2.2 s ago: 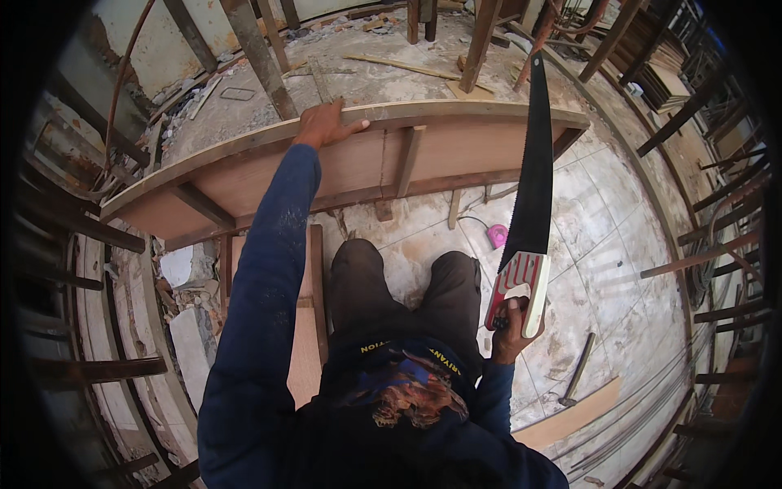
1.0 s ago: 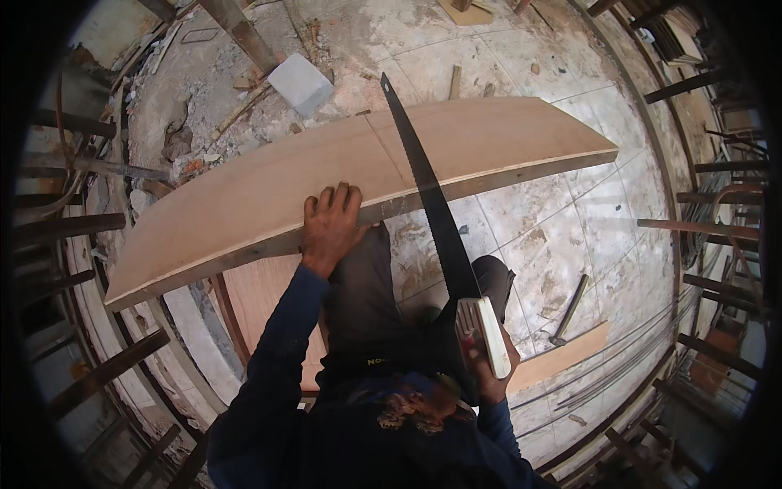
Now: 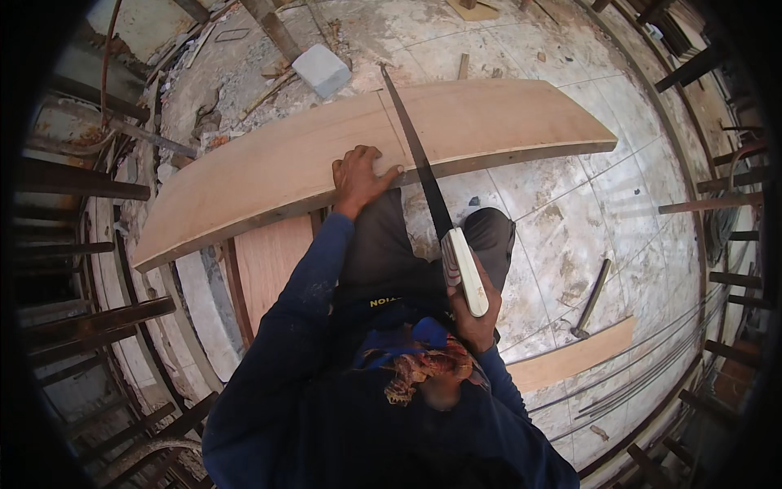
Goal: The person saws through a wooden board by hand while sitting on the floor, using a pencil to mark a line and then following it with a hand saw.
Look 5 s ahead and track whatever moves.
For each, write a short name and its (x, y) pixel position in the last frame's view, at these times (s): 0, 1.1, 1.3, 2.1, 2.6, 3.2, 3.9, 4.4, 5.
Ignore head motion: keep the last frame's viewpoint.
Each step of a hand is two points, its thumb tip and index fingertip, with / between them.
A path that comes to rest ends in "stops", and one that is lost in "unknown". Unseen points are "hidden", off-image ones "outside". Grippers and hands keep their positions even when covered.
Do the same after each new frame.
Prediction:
hand saw with white and red handle: (431, 193) (438, 237) (430, 215) (422, 205) (423, 210) (436, 252) (422, 174) (419, 175) (432, 227)
left hand: (400, 169)/(379, 157) (406, 172)/(380, 156) (403, 171)/(378, 156) (386, 195)/(373, 154) stops
right hand: (455, 291)/(468, 252) (459, 344)/(474, 304) (454, 320)/(462, 283) (447, 304)/(458, 265) (446, 309)/(456, 272) (455, 360)/(466, 327) (443, 271)/(452, 240) (445, 273)/(451, 239) (457, 325)/(465, 290)

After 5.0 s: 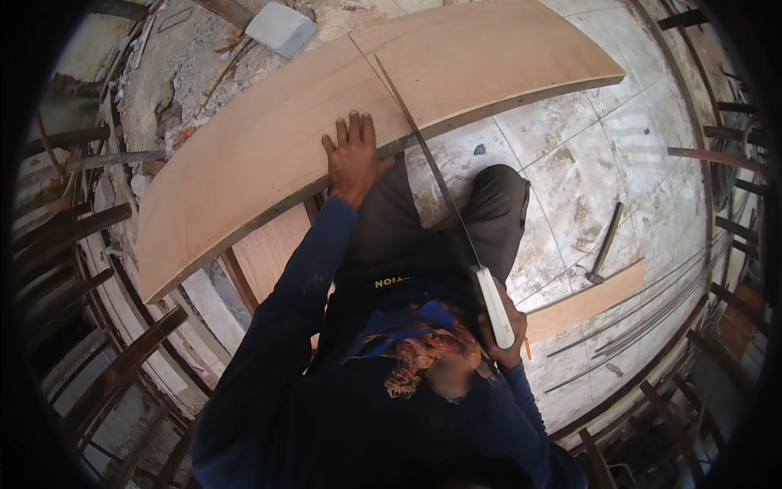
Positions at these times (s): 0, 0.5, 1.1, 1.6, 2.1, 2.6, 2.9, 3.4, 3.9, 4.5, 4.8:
hand saw with white and red handle: (450, 202) (466, 218) (443, 175) (446, 177) (453, 182) (447, 177) (451, 199) (448, 189) (443, 178) (464, 227) (425, 119)
right hand: (484, 309)/(491, 272) (499, 323)/(508, 287) (483, 284)/(491, 248) (481, 282)/(489, 245) (487, 290)/(492, 255) (483, 285)/(489, 248) (482, 305)/(488, 269) (479, 296)/(486, 259) (478, 285)/(485, 248) (497, 333)/(504, 296) (462, 228)/(467, 190)

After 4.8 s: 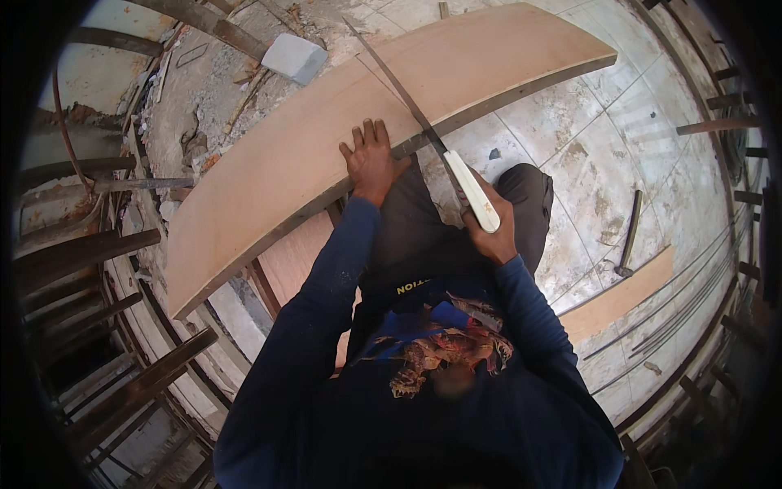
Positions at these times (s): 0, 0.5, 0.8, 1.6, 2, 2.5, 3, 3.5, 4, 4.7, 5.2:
hand saw with white and red handle: (424, 123) (423, 122) (462, 188) (461, 192) (431, 139) (427, 137) (432, 141) (435, 147) (410, 112) (410, 111) (455, 176)
right hand: (475, 222)/(475, 185) (473, 216)/(471, 177) (511, 289)/(512, 248) (510, 285)/(509, 248) (481, 236)/(480, 197) (480, 232)/(478, 193) (480, 235)/(480, 195) (489, 248)/(488, 210) (451, 188)/(449, 147) (446, 189)/(450, 149) (500, 269)/(500, 233)

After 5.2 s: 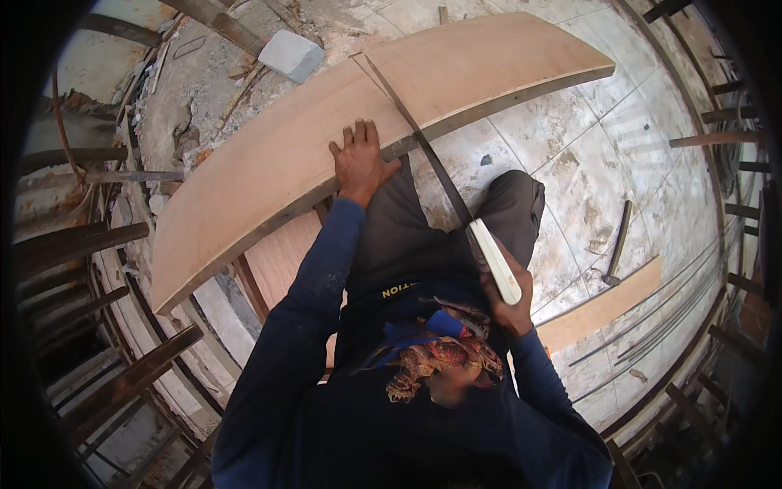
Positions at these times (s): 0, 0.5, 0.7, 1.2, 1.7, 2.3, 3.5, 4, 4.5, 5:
long framed plywood board: (364, 108) (360, 103) (363, 103) (357, 103) (339, 97) (330, 100) (340, 86) (335, 88) (326, 94) (327, 90)
hand saw with white and red handle: (445, 178) (448, 184) (402, 104) (407, 110) (398, 88) (444, 162) (393, 84) (392, 83) (390, 88) (400, 114)
left hand: (392, 162)/(368, 121) (384, 154)/(363, 115) (381, 150)/(360, 111) (380, 151)/(361, 111) (371, 127)/(353, 90) (355, 117)/(343, 93) (348, 120)/(337, 91) (341, 118)/(335, 95) (343, 118)/(336, 91) (338, 115)/(330, 86)
right hand: (487, 272)/(488, 237) (488, 278)/(490, 240) (442, 198)/(446, 157) (448, 202)/(449, 161) (437, 167)/(438, 116) (494, 257)/(498, 218) (448, 196)/(450, 156) (443, 189)/(450, 160) (445, 188)/(450, 161) (457, 220)/(462, 193)

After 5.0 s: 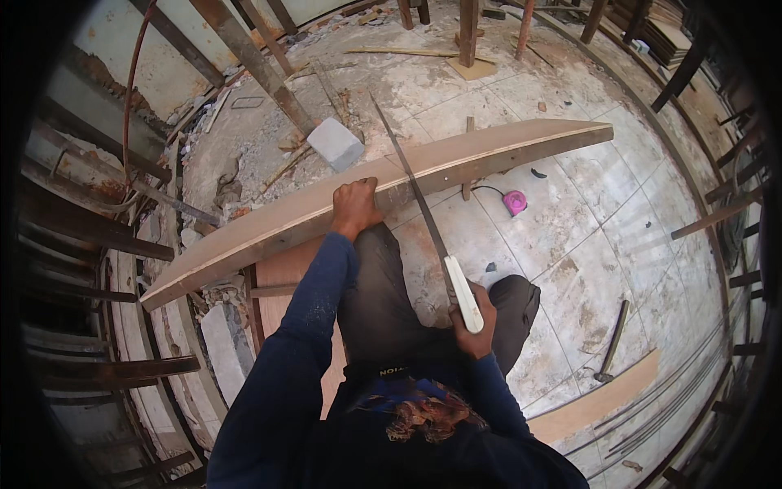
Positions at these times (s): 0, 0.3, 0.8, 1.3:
hand saw with white and red handle: (429, 220) (440, 213) (438, 188) (434, 184)
left hand: (378, 209)/(377, 181) (388, 206)/(387, 180) (390, 199)/(389, 178) (381, 198)/(379, 170)
right hand: (461, 318)/(469, 296) (471, 300)/(478, 281) (469, 276)/(476, 254) (466, 280)/(471, 257)

